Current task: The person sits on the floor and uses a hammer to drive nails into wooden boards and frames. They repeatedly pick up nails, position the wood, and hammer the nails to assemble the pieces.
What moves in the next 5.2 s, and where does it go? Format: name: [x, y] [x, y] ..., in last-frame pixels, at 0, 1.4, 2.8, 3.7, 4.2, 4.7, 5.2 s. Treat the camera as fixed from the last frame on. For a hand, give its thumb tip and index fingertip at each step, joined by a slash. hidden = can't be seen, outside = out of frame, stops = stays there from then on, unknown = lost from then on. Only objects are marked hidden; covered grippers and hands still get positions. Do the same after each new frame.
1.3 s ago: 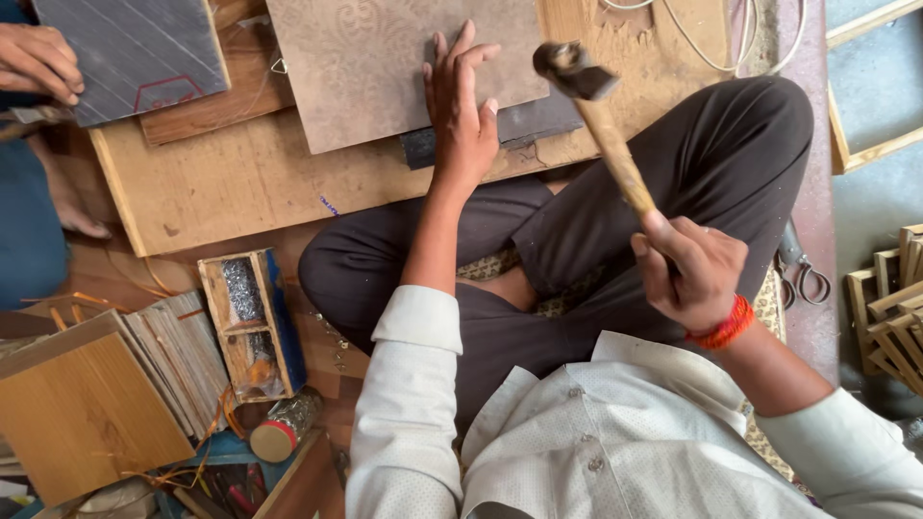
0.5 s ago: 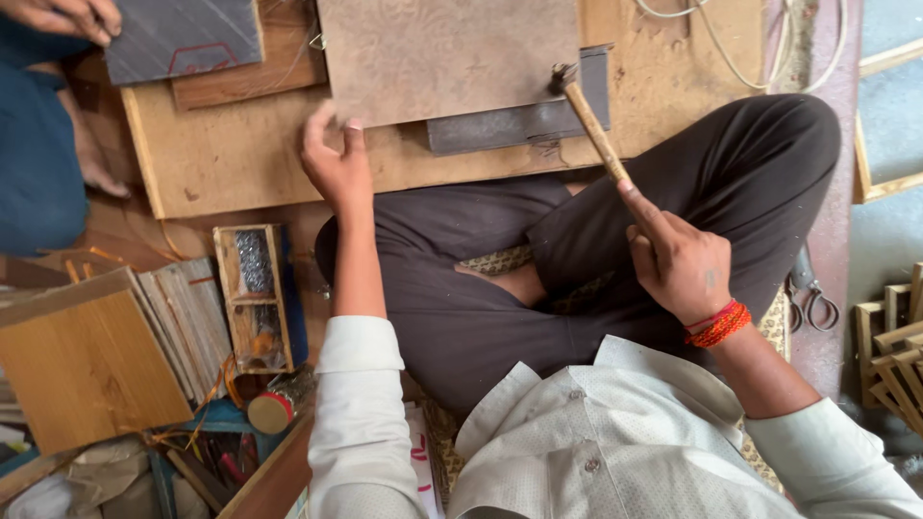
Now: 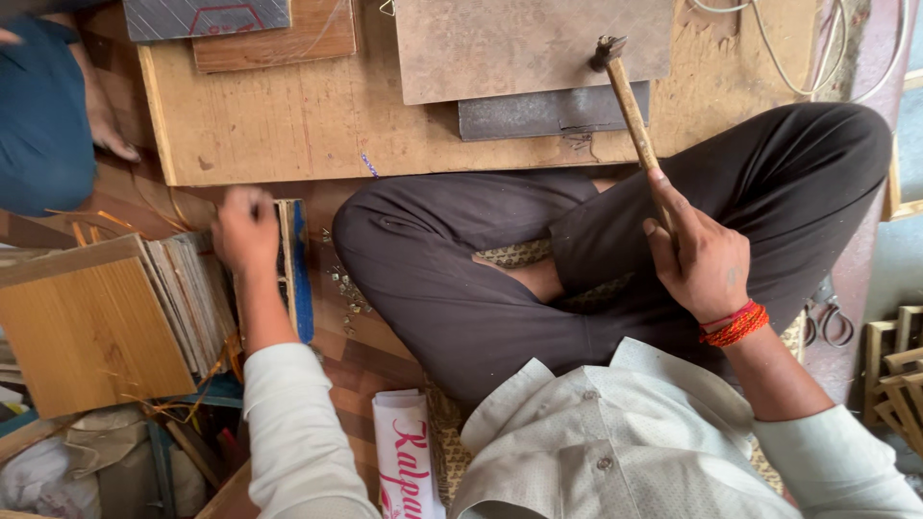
wooden-handled hammer: [639, 137] [606, 149] [603, 137] [639, 285] [655, 314] [655, 314] [630, 288]
beige patterned panel with wooden frame: [534, 29] [534, 29] [539, 49] [527, 44] [530, 7] outside [527, 55]
left hand: [267, 202]/[258, 199] [464, 110]/[465, 104] [508, 91]/[502, 31] [497, 98]/[526, 88] [446, 131]/[387, 107] [411, 47]/outside [270, 250]/[265, 239]
right hand: [649, 227]/[657, 171] [625, 232]/[627, 174] [648, 230]/[641, 188] [671, 348]/[660, 288] [689, 75]/[706, 31] [581, 173]/[588, 127] [599, 296]/[594, 248]

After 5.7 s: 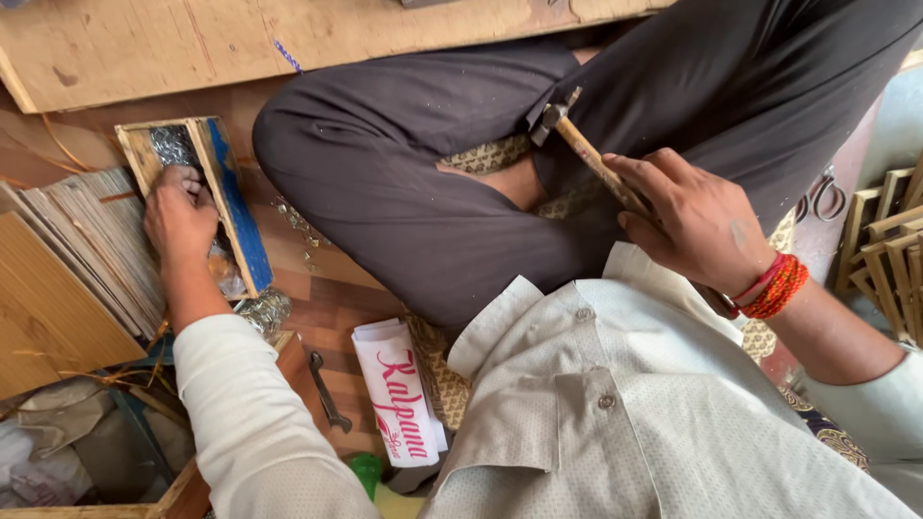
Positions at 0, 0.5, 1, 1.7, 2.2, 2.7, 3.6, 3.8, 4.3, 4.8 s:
wooden-handled hammer: [623, 193] [613, 198] [647, 120] outside outside outside outside [639, 107] [645, 192] [667, 201]
left hand: [202, 193]/[197, 182] [205, 190]/[201, 183] [220, 39]/[204, 27] outside outside outside outside outside outside outside
right hand: [625, 219]/[611, 155] [621, 252]/[628, 175] [671, 226]/[704, 114] [652, 89]/[654, 18] [668, 89]/[678, 18] [653, 86]/[675, 25] [646, 117]/[640, 45] [662, 194]/[667, 116] [681, 243]/[681, 186] outside

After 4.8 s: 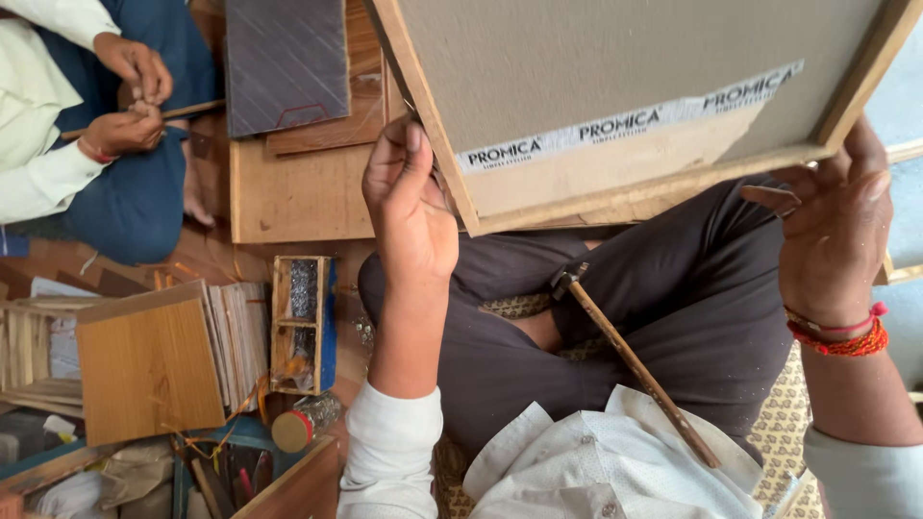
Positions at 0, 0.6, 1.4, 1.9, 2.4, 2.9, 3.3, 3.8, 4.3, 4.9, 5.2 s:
beige patterned panel with wooden frame: [635, 79] outside outside outside outside hidden hidden hidden hidden hidden hidden
open rectangular wooden frame: [906, 209] [906, 209] [906, 209] outside outside outside [717, 154] [624, 161] [559, 183] [565, 164] [550, 115]
left hand: [417, 140]/[419, 127] [542, 166]/[569, 160] [527, 206]/[535, 198] [498, 227]/[504, 219] [509, 224]/[515, 215] [599, 194]/[624, 171] [504, 198]/[530, 204] [437, 193]/[453, 166] [399, 200]/[409, 172] [401, 197]/[403, 163] [384, 176]/[380, 123]
right hand: [868, 179]/[837, 121] outside [902, 320]/outside [898, 277]/[916, 258] outside outside outside [886, 179]/[891, 145] [802, 185]/[796, 142] [756, 196]/[766, 191] [718, 210]/[716, 185]

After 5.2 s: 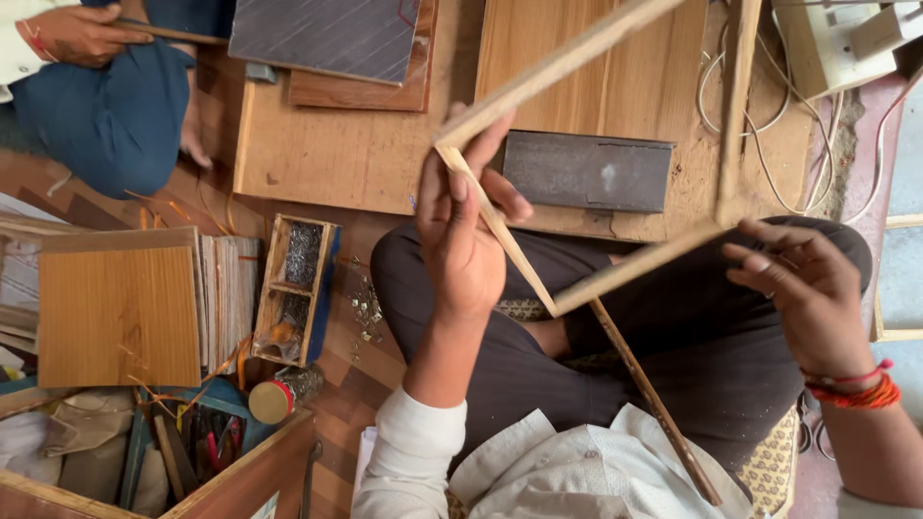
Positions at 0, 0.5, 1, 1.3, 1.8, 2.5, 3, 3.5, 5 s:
wooden-handled hammer: [645, 386] [642, 381] [660, 223] [623, 217] [627, 235] [657, 388] [657, 388] [633, 372] [639, 198]
open rectangular wooden frame: [598, 130] [560, 45] [530, 85] [530, 94] [523, 78] [586, 157] [610, 135] [502, 68] [485, 111]
left hand: [455, 174]/[457, 112] [607, 156]/[625, 154] [563, 146]/[551, 143] [559, 138]/[549, 136] [555, 141]/[560, 138] [667, 296]/[649, 301] [663, 181]/[679, 139] [534, 151]/[550, 135] [509, 153]/[486, 163]
right hand: [763, 263]/[764, 236] [644, 401]/[633, 329] [664, 283]/[681, 236] [635, 271]/[639, 231] [637, 299]/[647, 255] [760, 176]/[754, 151] [793, 151]/[796, 141] [625, 402]/[618, 324] [654, 261]/[658, 229]

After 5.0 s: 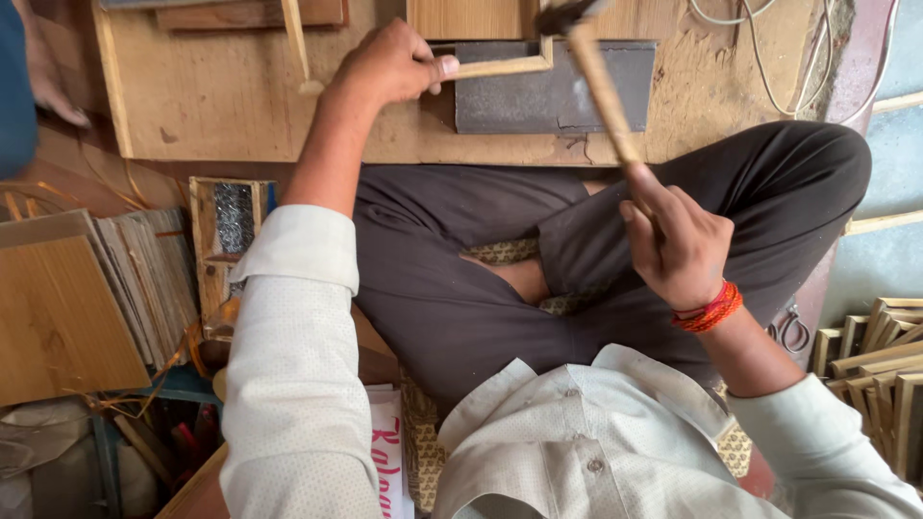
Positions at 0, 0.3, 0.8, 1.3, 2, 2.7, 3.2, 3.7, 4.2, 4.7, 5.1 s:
wooden-handled hammer: [613, 123] [610, 133] [708, 129] [586, 106] [589, 212] [631, 319] stops
open rectangular wooden frame: [418, 17] [419, 10] outside [616, 13] outside outside outside stops
orange wood-grain board: [65, 320] [65, 320] [65, 320] [65, 320] [65, 320] [65, 320] [65, 320] [65, 320] [29, 333] outside outside
left hand: [455, 70]/[430, 86] [456, 71]/[428, 88] [643, 54]/[611, 52] [485, 24]/[468, 24] [479, 27]/[459, 11] [460, 62]/[447, 53] [281, 105]/[250, 91] [131, 352]/[111, 372] [156, 337]/[158, 338] [580, 197]/[575, 180] [434, 135]/[423, 88]
right hand: [630, 193]/[635, 158] [630, 204]/[635, 159] [691, 224]/[725, 186] [617, 194]/[618, 161] [625, 284]/[616, 222] [693, 88]/[695, 68] unknown

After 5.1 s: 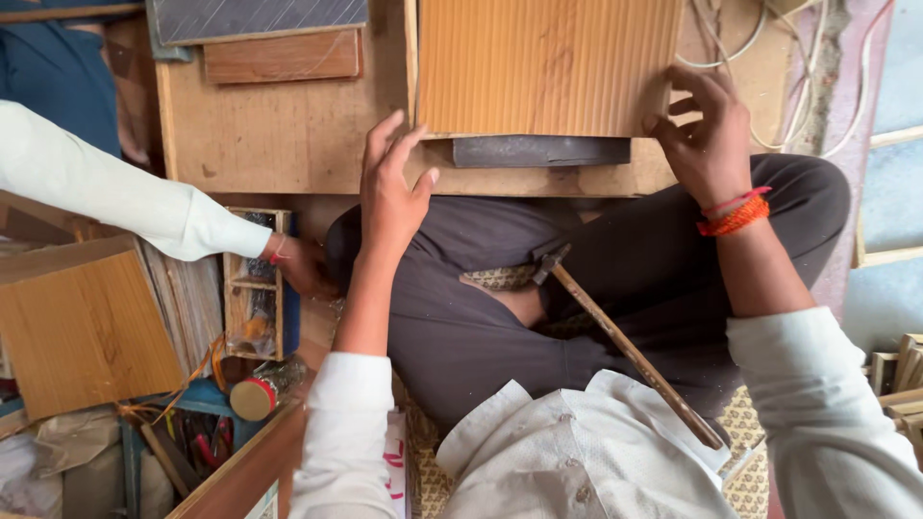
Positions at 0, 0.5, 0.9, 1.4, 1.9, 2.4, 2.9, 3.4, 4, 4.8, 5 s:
wooden-handled hammer: [627, 347] [627, 347] [627, 347] [627, 347] [627, 347] [627, 347] [625, 346] [624, 334] [698, 255] [648, 183] [674, 176]
orange wood-grain board: [545, 43] [534, 51] [524, 49] [482, 36] [488, 56] [476, 42] [474, 51] [474, 51] [473, 53] [464, 69] [473, 66]
left hand: [433, 171]/[421, 131] [425, 141]/[417, 125] [423, 143]/[409, 123] [393, 139]/[381, 122] [383, 149]/[372, 128] [260, 271]/[261, 260] [259, 263]/[252, 260] [274, 190]/[270, 186] [571, 95]/[577, 83] [583, 115]/[582, 109] [572, 115]/[583, 95]
right hand: [649, 118]/[668, 69] [634, 135]/[637, 97] [632, 131]/[630, 104] [606, 122]/[601, 109] [604, 119]/[604, 106] [599, 121]/[596, 110] [593, 321]/[599, 251] [630, 375]/[627, 303] [686, 321]/[727, 260] [654, 255]/[669, 210] [669, 254]/[696, 214]

